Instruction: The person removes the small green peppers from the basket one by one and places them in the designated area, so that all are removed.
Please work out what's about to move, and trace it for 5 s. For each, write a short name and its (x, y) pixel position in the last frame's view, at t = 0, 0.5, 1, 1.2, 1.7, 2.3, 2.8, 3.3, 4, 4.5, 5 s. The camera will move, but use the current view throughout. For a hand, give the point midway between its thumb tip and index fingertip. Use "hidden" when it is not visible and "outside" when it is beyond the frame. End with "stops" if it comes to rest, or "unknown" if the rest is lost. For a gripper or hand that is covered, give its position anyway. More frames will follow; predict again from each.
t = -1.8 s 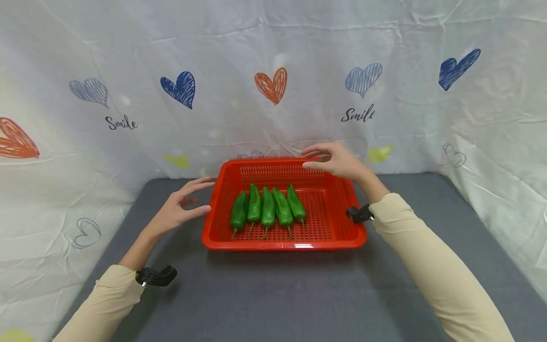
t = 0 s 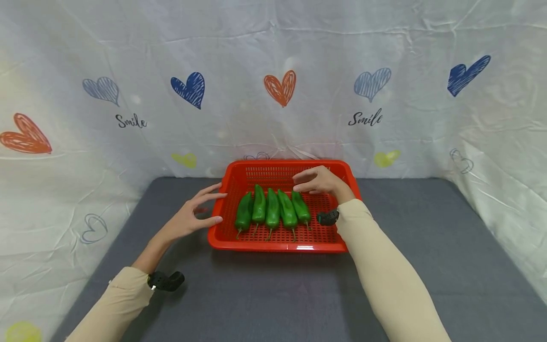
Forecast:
small green pepper: (301, 208) (303, 208) (303, 207) (303, 207) (302, 207) (302, 207) (302, 207) (299, 201) (297, 190) (306, 180) (319, 177)
right hand: (292, 185) (292, 187) (289, 194) (288, 195) (288, 195) (289, 195) (289, 194) (285, 190) (286, 174) (297, 162) (311, 157)

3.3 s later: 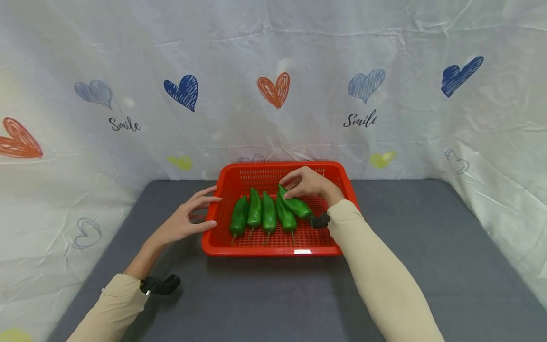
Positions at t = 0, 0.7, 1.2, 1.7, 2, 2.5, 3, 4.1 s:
small green pepper: (294, 203) (292, 192) (300, 182) (314, 178) (323, 180) (340, 180) (358, 180) (367, 195)
left hand: (216, 212) (220, 204) stops
right hand: (280, 192) (281, 176) (292, 164) (306, 159) (316, 160) (335, 159) (352, 161) (361, 177)

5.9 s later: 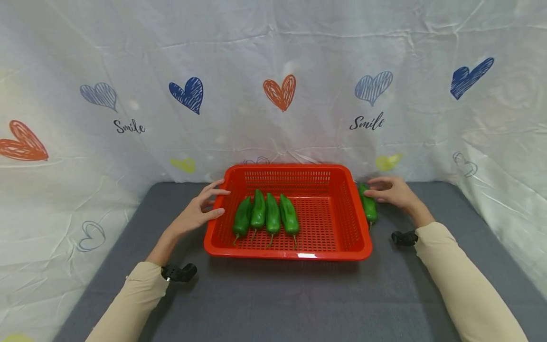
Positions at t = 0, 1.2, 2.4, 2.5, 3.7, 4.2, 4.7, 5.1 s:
right hand: (365, 188) (374, 169) (319, 150) (312, 151) (282, 173) (280, 186) (278, 194) (278, 198)

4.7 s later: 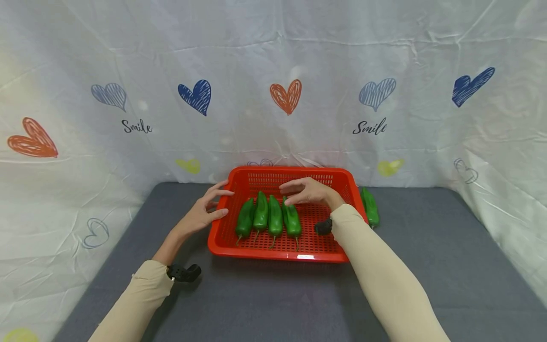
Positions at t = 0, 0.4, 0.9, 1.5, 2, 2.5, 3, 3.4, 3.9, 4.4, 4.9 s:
small green pepper: (291, 219) (291, 219) (292, 218) (291, 215) (291, 206) (291, 202) (292, 194) (294, 188) (302, 186) (318, 190) (336, 190)
right hand: (281, 196) (281, 200) (282, 202) (281, 197) (281, 187) (282, 181) (285, 171) (288, 165) (296, 163) (311, 167) (330, 167)

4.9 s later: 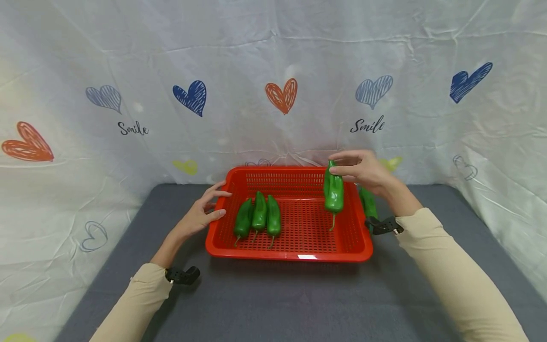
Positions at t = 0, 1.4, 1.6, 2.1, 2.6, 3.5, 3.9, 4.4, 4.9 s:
small green pepper: (333, 189) (383, 187) (385, 191) (387, 201) (386, 206) (383, 208) stops
right hand: (327, 166) (379, 165) (381, 169) (383, 179) (383, 185) (379, 189) (386, 186) (389, 180) (381, 176)

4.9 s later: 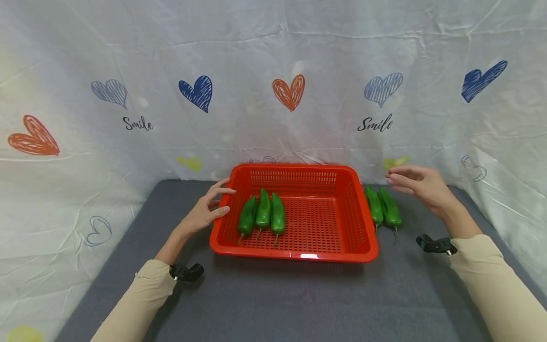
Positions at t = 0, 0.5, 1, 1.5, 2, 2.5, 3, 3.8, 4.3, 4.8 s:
right hand: (388, 176) (374, 168) (352, 160) (322, 159) (303, 165) (290, 171) (278, 181) (272, 197) stops

